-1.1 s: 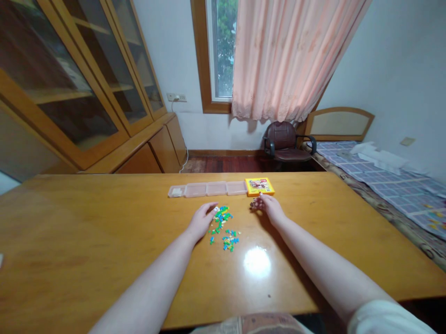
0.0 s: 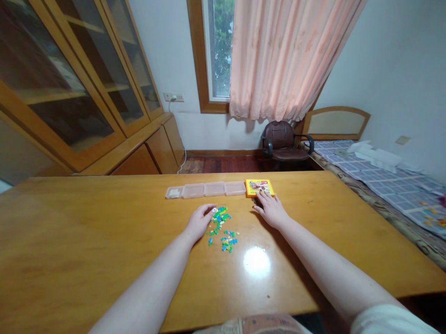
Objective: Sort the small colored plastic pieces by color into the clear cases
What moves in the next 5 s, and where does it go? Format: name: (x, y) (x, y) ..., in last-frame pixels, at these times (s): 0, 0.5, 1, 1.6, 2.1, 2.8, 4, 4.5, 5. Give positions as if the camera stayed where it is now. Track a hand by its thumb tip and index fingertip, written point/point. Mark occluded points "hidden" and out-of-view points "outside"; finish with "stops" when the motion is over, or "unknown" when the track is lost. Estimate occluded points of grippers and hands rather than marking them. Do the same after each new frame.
left hand: (216, 211)/(218, 207) (215, 209)/(217, 206) (215, 209)/(215, 202) (221, 205)/(219, 192) (227, 223)/(231, 207) (220, 216)/(227, 214) (220, 219)/(225, 209) stops
right hand: (254, 206)/(256, 193) (234, 203)/(237, 187) (233, 204)/(236, 189) (232, 206)/(233, 193) (231, 231)/(230, 211) (239, 211)/(231, 208) (237, 209)/(231, 204) (234, 211)/(229, 206) (235, 213)/(228, 209)

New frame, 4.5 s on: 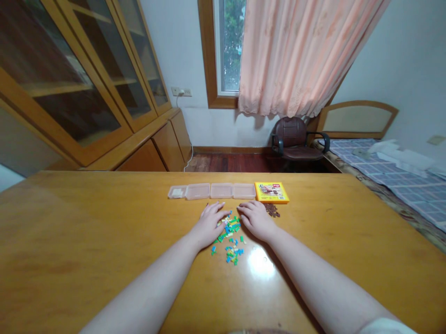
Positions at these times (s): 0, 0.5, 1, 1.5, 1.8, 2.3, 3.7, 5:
left hand: (225, 222)/(230, 213) (224, 222)/(230, 213) (228, 227)/(234, 217) (229, 225)/(233, 213) (226, 225)/(232, 221) (226, 226)/(235, 219) (225, 224)/(231, 214) (221, 222)/(229, 223)
right hand: (241, 216)/(236, 210) (242, 219)/(234, 214) (244, 213)/(239, 210) (241, 218)/(237, 218) (241, 219)/(237, 219) (242, 218)/(238, 221) (240, 219)/(235, 217) (242, 216)/(237, 216)

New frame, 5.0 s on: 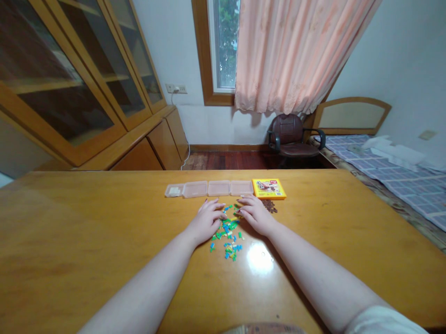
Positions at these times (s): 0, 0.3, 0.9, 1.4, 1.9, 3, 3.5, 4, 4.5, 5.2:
left hand: (219, 219)/(227, 220) (219, 218)/(226, 222) (222, 222)/(232, 218) (221, 220)/(228, 220) (224, 220)/(229, 215) (218, 220)/(229, 217) (214, 216)/(221, 225) (214, 216)/(220, 224) (214, 217)/(223, 223) (223, 218)/(229, 206)
right hand: (240, 212)/(234, 213) (239, 214)/(236, 215) (240, 213)/(236, 217) (237, 216)/(232, 211) (239, 213)/(235, 209) (238, 218)/(233, 219) (237, 216)/(232, 212) (236, 221)/(231, 219) (237, 217)/(232, 214) (237, 216)/(232, 212)

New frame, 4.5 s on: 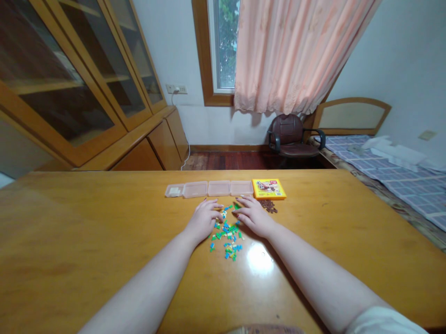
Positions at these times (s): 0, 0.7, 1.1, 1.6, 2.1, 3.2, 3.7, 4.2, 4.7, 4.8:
left hand: (214, 217)/(223, 223) (223, 219)/(229, 207) (224, 217)/(226, 213) (223, 227)/(233, 229) (222, 228)/(234, 228) (221, 225)/(231, 221) (221, 220)/(229, 215) (221, 219)/(228, 213) (224, 223)/(232, 211) (225, 224)/(233, 212)
right hand: (237, 217)/(233, 214) (237, 217)/(232, 212) (241, 211)/(236, 211) (238, 215)/(239, 222) (238, 218)/(240, 226) (237, 215)/(238, 220) (235, 219)/(231, 217) (232, 224)/(227, 210) (243, 209)/(241, 214) (241, 210)/(238, 212)

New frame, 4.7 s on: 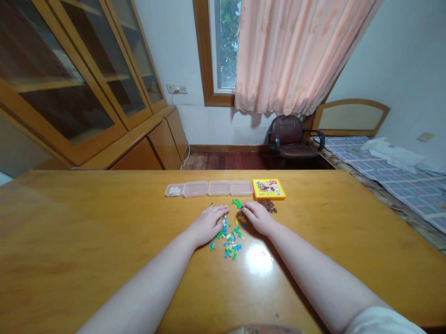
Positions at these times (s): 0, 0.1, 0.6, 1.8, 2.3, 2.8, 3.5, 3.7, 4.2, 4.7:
pile of mixed colored plastic pieces: (229, 238) (230, 237) (232, 237) (241, 233) (241, 230) (240, 230) (231, 230) stops
left hand: (224, 222)/(232, 211) (225, 224)/(233, 212) (228, 232)/(237, 215) (246, 238)/(245, 212) (248, 264)/(264, 246) (245, 223)/(245, 210) (225, 215)/(232, 209) (223, 216)/(232, 213) (220, 216)/(228, 217) (218, 214)/(227, 214)
right hand: (242, 208)/(241, 214) (241, 209)/(238, 212) (239, 214)/(234, 210) (248, 197)/(250, 206) (259, 196)/(259, 204) (253, 203)/(254, 210) (246, 220)/(235, 216) (248, 219)/(239, 219) (248, 220)/(237, 219) (248, 216)/(239, 212)

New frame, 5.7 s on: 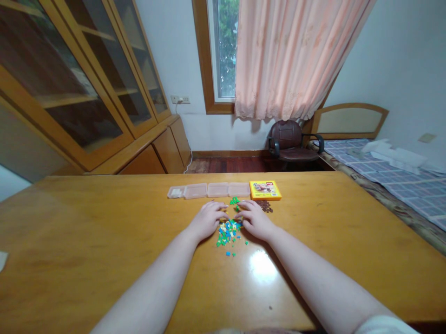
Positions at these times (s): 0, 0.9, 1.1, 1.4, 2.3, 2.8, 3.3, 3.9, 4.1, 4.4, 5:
left hand: (218, 217)/(228, 220) (223, 218)/(232, 218) (222, 219)/(231, 221) (224, 220)/(233, 218) (220, 218)/(228, 220) (224, 220)/(232, 220) (223, 221)/(231, 224) (226, 225)/(234, 228) (225, 224)/(234, 227) (224, 222)/(235, 217) (225, 222)/(235, 224)
right hand: (244, 220)/(235, 218) (244, 219)/(235, 216) (244, 220)/(235, 219) (243, 220)/(235, 218) (241, 214)/(243, 222) (240, 217)/(237, 220) (240, 217)/(239, 223) (238, 221)/(236, 225) (239, 221)/(238, 226) (238, 221)/(236, 226) (246, 216)/(241, 217)

